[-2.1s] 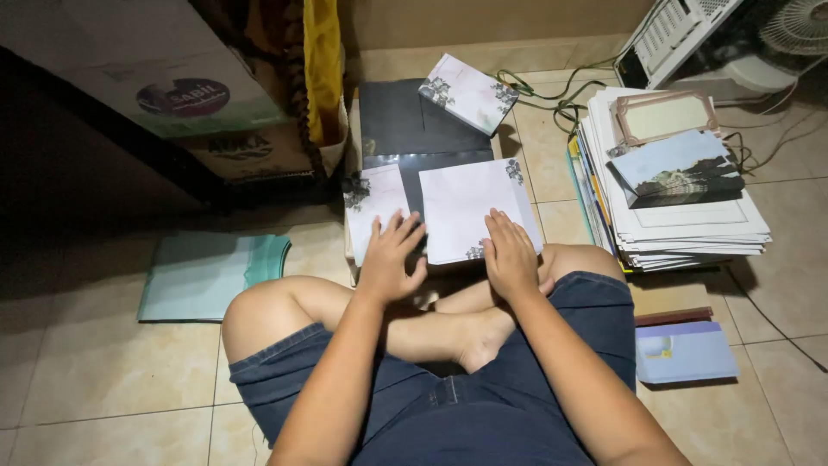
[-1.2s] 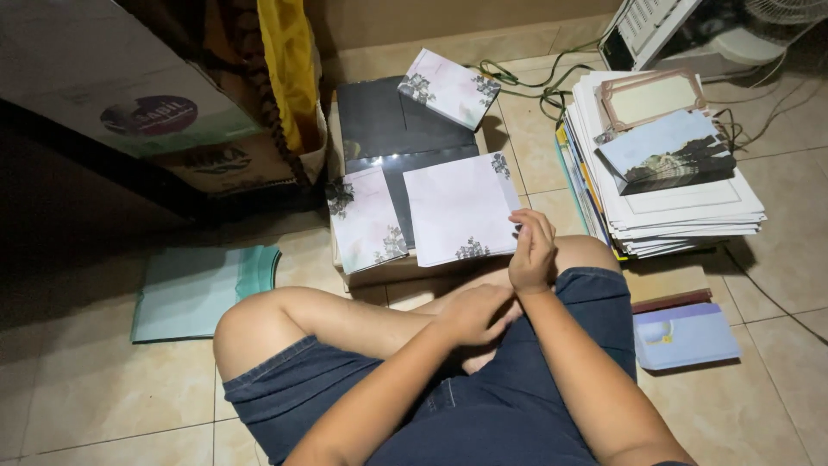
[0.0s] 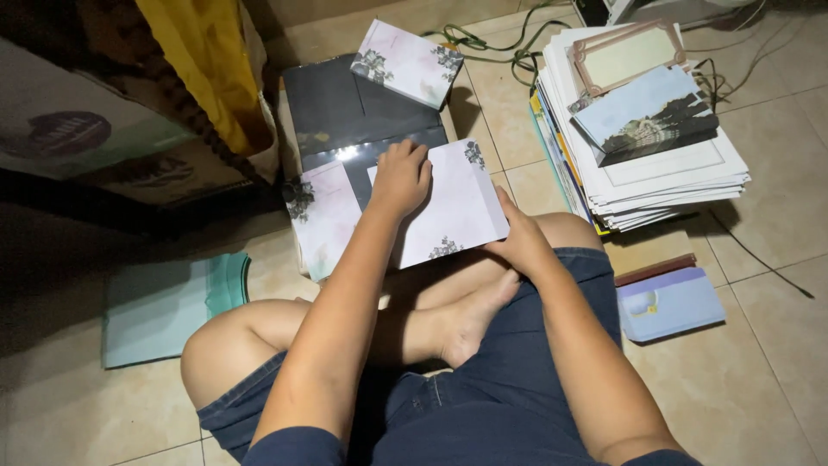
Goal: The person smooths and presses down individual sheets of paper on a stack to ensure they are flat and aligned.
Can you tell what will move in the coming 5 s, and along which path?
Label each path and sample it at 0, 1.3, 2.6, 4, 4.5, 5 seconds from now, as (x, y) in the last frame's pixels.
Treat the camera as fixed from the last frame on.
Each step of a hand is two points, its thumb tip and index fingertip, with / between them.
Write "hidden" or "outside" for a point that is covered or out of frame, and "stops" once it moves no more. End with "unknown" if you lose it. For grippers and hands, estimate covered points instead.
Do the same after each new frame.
pale pink floral paper sheet: (437, 203) (431, 201) (423, 205) (397, 215) (399, 221) (394, 215)
left hand: (429, 162)/(425, 150) (442, 192)/(428, 204) (423, 184)/(420, 202) (412, 196)/(403, 164) stops
right hand: (479, 246)/(497, 183) (481, 216)/(495, 197) (485, 243)/(498, 189) (436, 232)/(420, 200) (429, 219)/(420, 189) (427, 212)/(417, 183)

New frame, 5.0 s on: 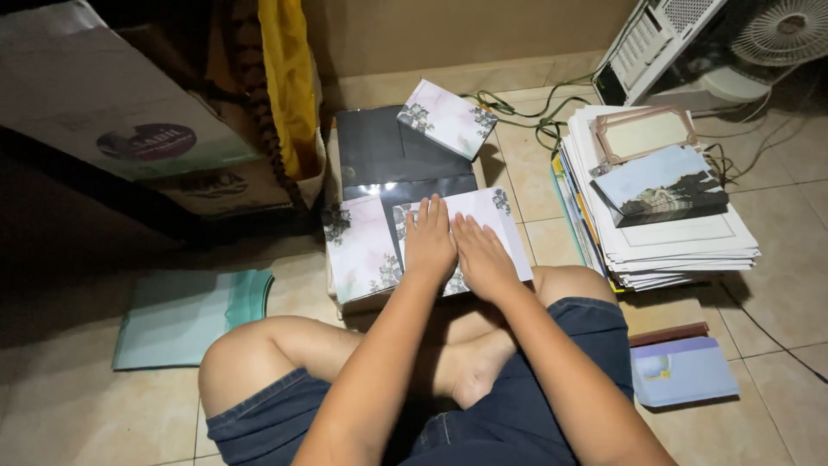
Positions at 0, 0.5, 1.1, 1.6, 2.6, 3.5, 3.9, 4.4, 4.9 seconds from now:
right hand: (462, 248)/(454, 222) (452, 240)/(447, 214) (455, 238)/(449, 208) (459, 248)/(455, 218) (462, 260)/(454, 232) (459, 252)/(451, 223) (457, 249)/(450, 221) (463, 271)/(455, 242) (469, 275)/(452, 244)

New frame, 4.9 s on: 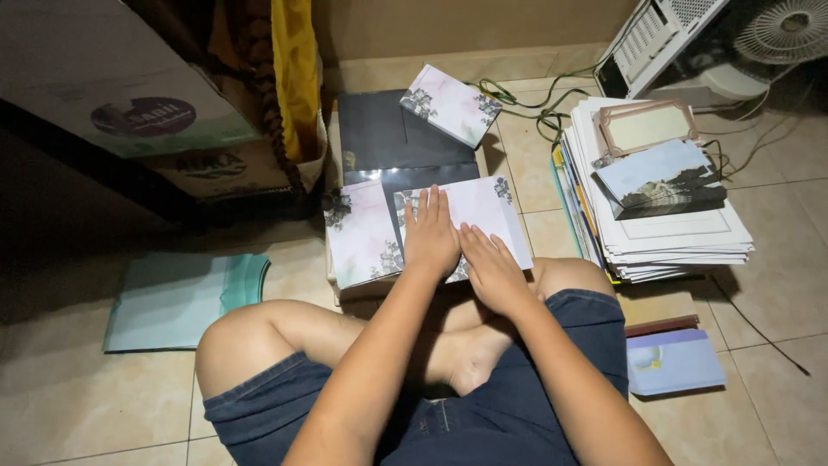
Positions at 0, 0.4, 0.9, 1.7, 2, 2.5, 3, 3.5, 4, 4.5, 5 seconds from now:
right hand: (473, 264)/(458, 232) (465, 237)/(457, 208) (460, 227)/(452, 198) (473, 253)/(458, 224) (470, 252)/(457, 222) (472, 253)/(452, 225) (469, 248)/(451, 219) (457, 229)/(451, 200) (460, 234)/(456, 206) (458, 235)/(452, 209) (472, 277)/(466, 245)

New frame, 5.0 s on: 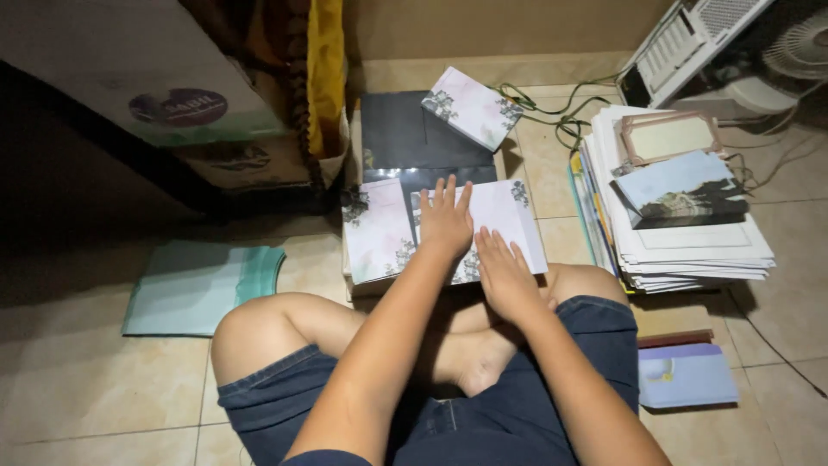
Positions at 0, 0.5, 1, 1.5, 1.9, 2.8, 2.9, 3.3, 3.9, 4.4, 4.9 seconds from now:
pale pink floral paper sheet: (445, 237) (440, 225) (439, 240) (379, 221) stops
pale pink floral paper sheet: (508, 224) (508, 224) (508, 224) (508, 224) (508, 224) (558, 164) (565, 165) (545, 182) (559, 175) (532, 178) (500, 191)
left hand: (466, 209)/(466, 185) (466, 230)/(460, 201) (462, 301)/(477, 248) (401, 257)/(421, 225) (433, 258)/(433, 227) (494, 205)/(488, 212) (486, 195)/(491, 211) (476, 196)/(476, 211) (477, 192)/(478, 200) (452, 202)/(460, 176) (464, 218)/(470, 192)
right hand: (482, 266)/(477, 235) (470, 197)/(466, 174) (491, 237)/(488, 214) (492, 237)/(490, 213) (491, 239)/(489, 215) (527, 231)/(533, 217) (511, 239)/(512, 223) (505, 248)/(510, 222) (514, 252)/(508, 218) (496, 247)/(484, 223) (465, 270)/(477, 219)

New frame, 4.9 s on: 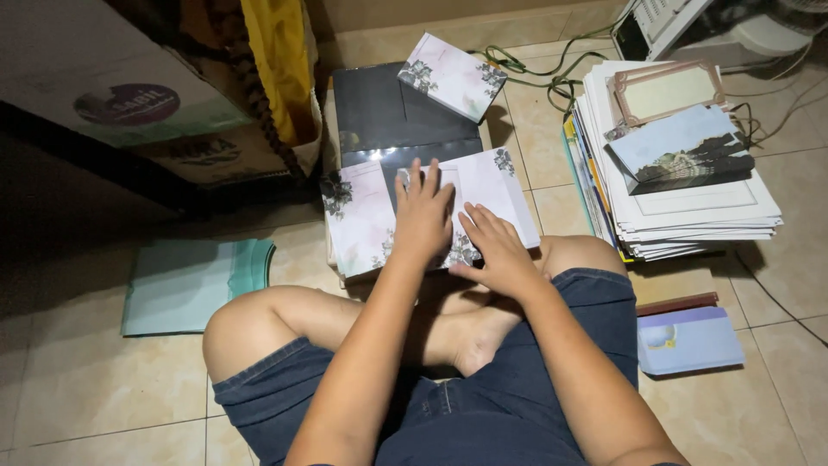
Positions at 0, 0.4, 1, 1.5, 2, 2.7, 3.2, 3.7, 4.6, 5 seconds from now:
pale pink floral paper sheet: (431, 216) (430, 218) (426, 220) (422, 224) (419, 225) (420, 222) (421, 229) (418, 223) (426, 220) (435, 229)
left hand: (446, 216)/(451, 188) (448, 210)/(450, 180) (448, 206)/(451, 173) (447, 207)/(445, 175) (444, 205)/(438, 172) (444, 201)/(436, 171) (447, 199)/(445, 171) (446, 203)/(441, 173) (451, 201)/(446, 173) (452, 197)/(448, 172)
right hand: (449, 270)/(460, 216) (462, 271)/(460, 217) (473, 231)/(459, 201) (474, 240)/(462, 210) (472, 248)/(456, 215) (468, 230)/(454, 200) (472, 258)/(465, 224) (467, 243)/(463, 212) (470, 226)/(457, 195) (475, 250)/(465, 220)

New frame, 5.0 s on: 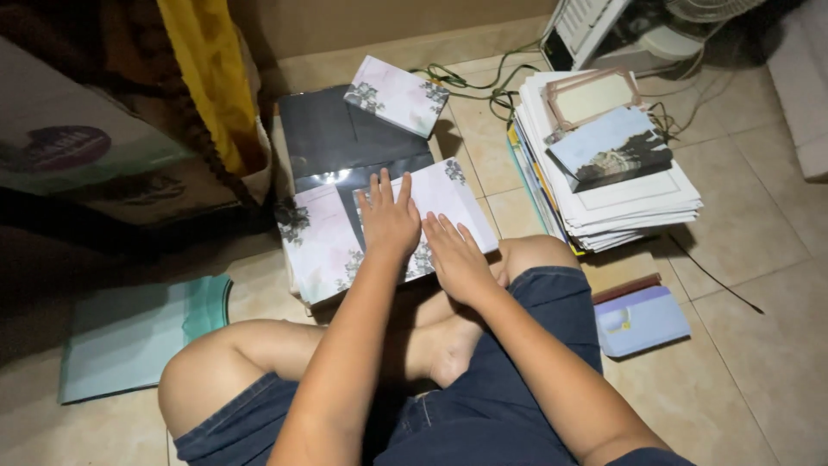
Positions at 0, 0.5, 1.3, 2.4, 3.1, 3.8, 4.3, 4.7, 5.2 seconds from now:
right hand: (437, 251)/(425, 222) (431, 245)/(423, 216) (429, 224)/(422, 196) (435, 238)/(424, 210) (435, 240)/(428, 211) (421, 206)/(413, 178) (427, 222)/(417, 194) (433, 243)/(424, 216) (431, 245)/(424, 217)

